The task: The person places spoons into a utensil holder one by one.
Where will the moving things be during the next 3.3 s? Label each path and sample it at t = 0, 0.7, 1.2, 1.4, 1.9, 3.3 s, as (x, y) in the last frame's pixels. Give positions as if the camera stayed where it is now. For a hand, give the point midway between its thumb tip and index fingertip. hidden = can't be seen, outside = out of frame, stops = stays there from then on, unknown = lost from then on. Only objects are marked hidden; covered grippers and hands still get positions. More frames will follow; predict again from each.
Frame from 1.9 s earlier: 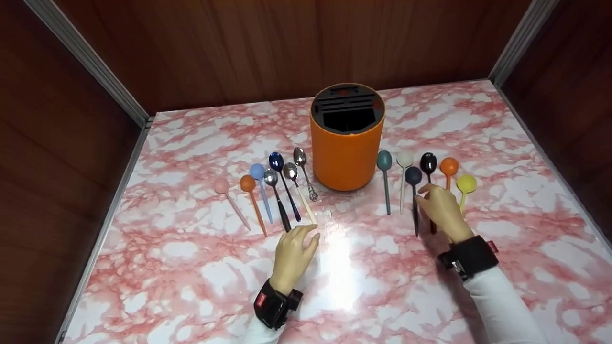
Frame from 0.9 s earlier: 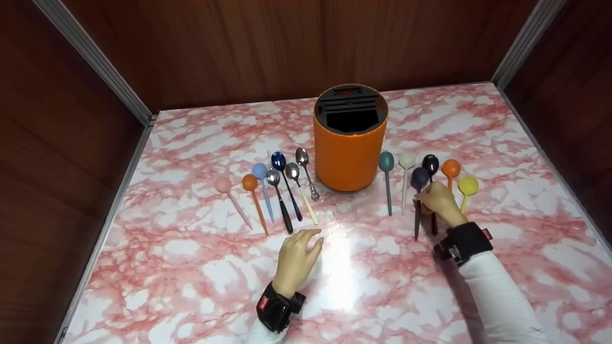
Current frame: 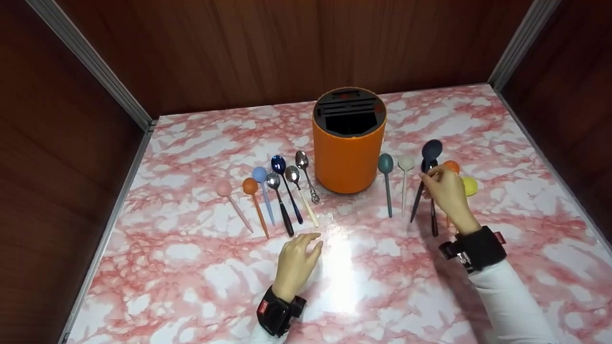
navy plastic spoon: (423, 178) (423, 159) (418, 155) (416, 156) (417, 148) (365, 73)
right hand: (428, 171) (429, 156) (422, 152) (420, 153) (421, 145) (366, 75)

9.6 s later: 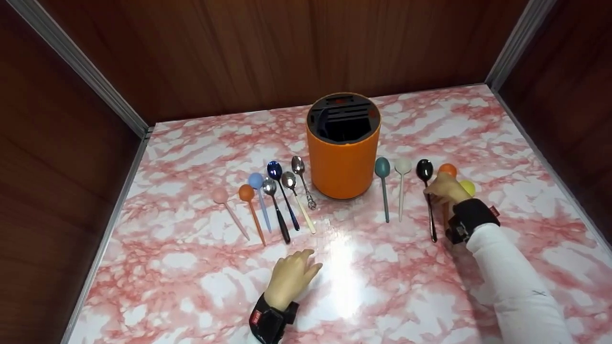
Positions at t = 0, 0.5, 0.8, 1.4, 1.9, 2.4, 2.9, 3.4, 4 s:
glossy black metal spoon: (428, 197) (428, 196) (427, 195) (428, 188) (428, 180) (423, 172) (419, 158) (405, 142) (381, 114)
right hand: (430, 190) (428, 190) (428, 188) (428, 181) (430, 170) (425, 161) (423, 148) (410, 131) (386, 108)

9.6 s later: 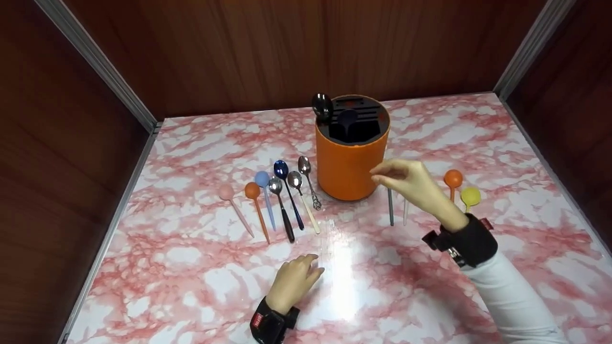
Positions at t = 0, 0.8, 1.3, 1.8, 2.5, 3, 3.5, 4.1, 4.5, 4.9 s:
left hand: (325, 260) (326, 258) (321, 253) (304, 236) (278, 205) (264, 198) (260, 198) (259, 195) (259, 198) (258, 193)
right hand: (377, 173) (388, 201) (393, 209) (398, 212) (404, 215) (407, 219) (404, 224) (404, 228) stops

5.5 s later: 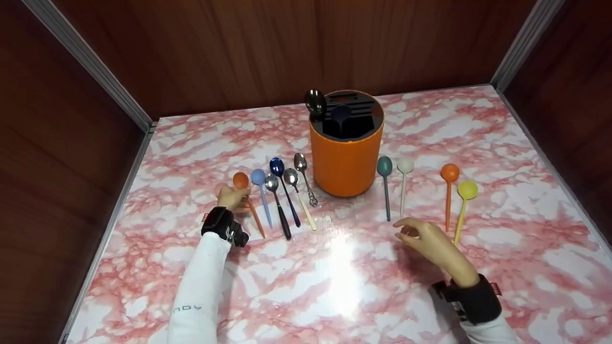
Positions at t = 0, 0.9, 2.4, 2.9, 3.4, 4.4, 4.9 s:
orange plastic spoon: (251, 202) (269, 201) (323, 211) (328, 213) (331, 216) (347, 182) (344, 151)
left hand: (251, 189) (271, 187) (323, 196) (329, 196) (333, 201) (323, 224) (318, 229)
right hand: (399, 228) (385, 226) (344, 225) (343, 229) (345, 231) (358, 199) (354, 171)

